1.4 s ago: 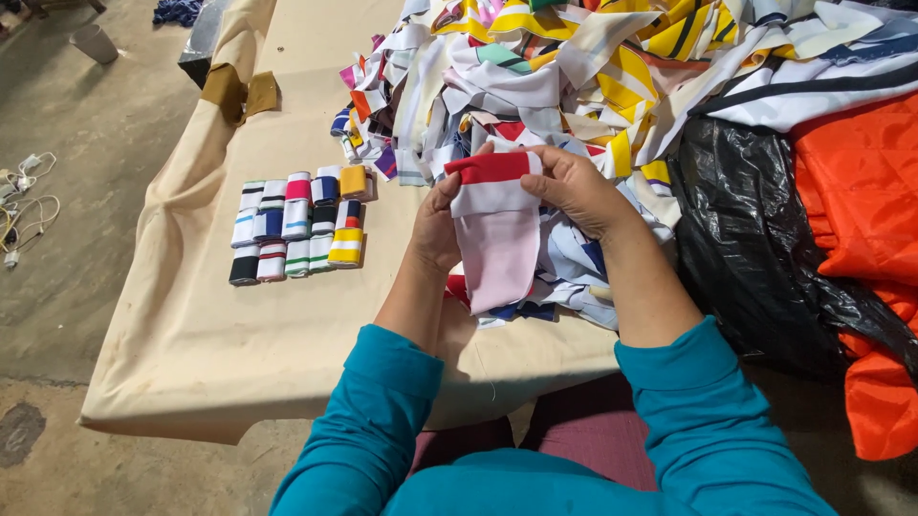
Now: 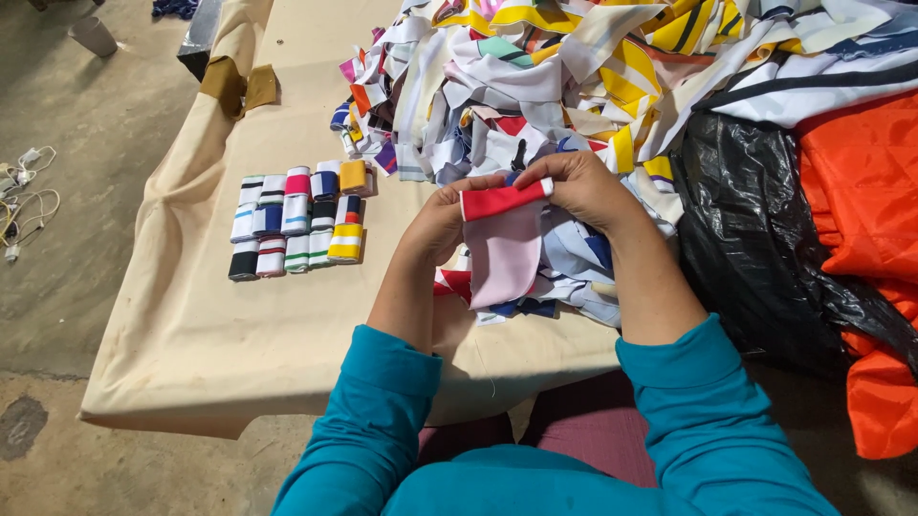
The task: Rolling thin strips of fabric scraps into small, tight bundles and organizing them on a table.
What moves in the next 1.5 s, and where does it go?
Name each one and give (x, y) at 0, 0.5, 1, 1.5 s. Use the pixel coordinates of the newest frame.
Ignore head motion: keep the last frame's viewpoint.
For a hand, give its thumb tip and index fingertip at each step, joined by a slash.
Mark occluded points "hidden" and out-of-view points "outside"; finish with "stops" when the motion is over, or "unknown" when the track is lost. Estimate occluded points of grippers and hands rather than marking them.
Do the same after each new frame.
left hand: (493, 200)/(499, 182) (471, 195)/(485, 155) (488, 199)/(497, 185) (466, 203)/(483, 160)
right hand: (531, 201)/(518, 180) (538, 208)/(511, 194) (542, 207)/(516, 195) (543, 210)/(510, 201)

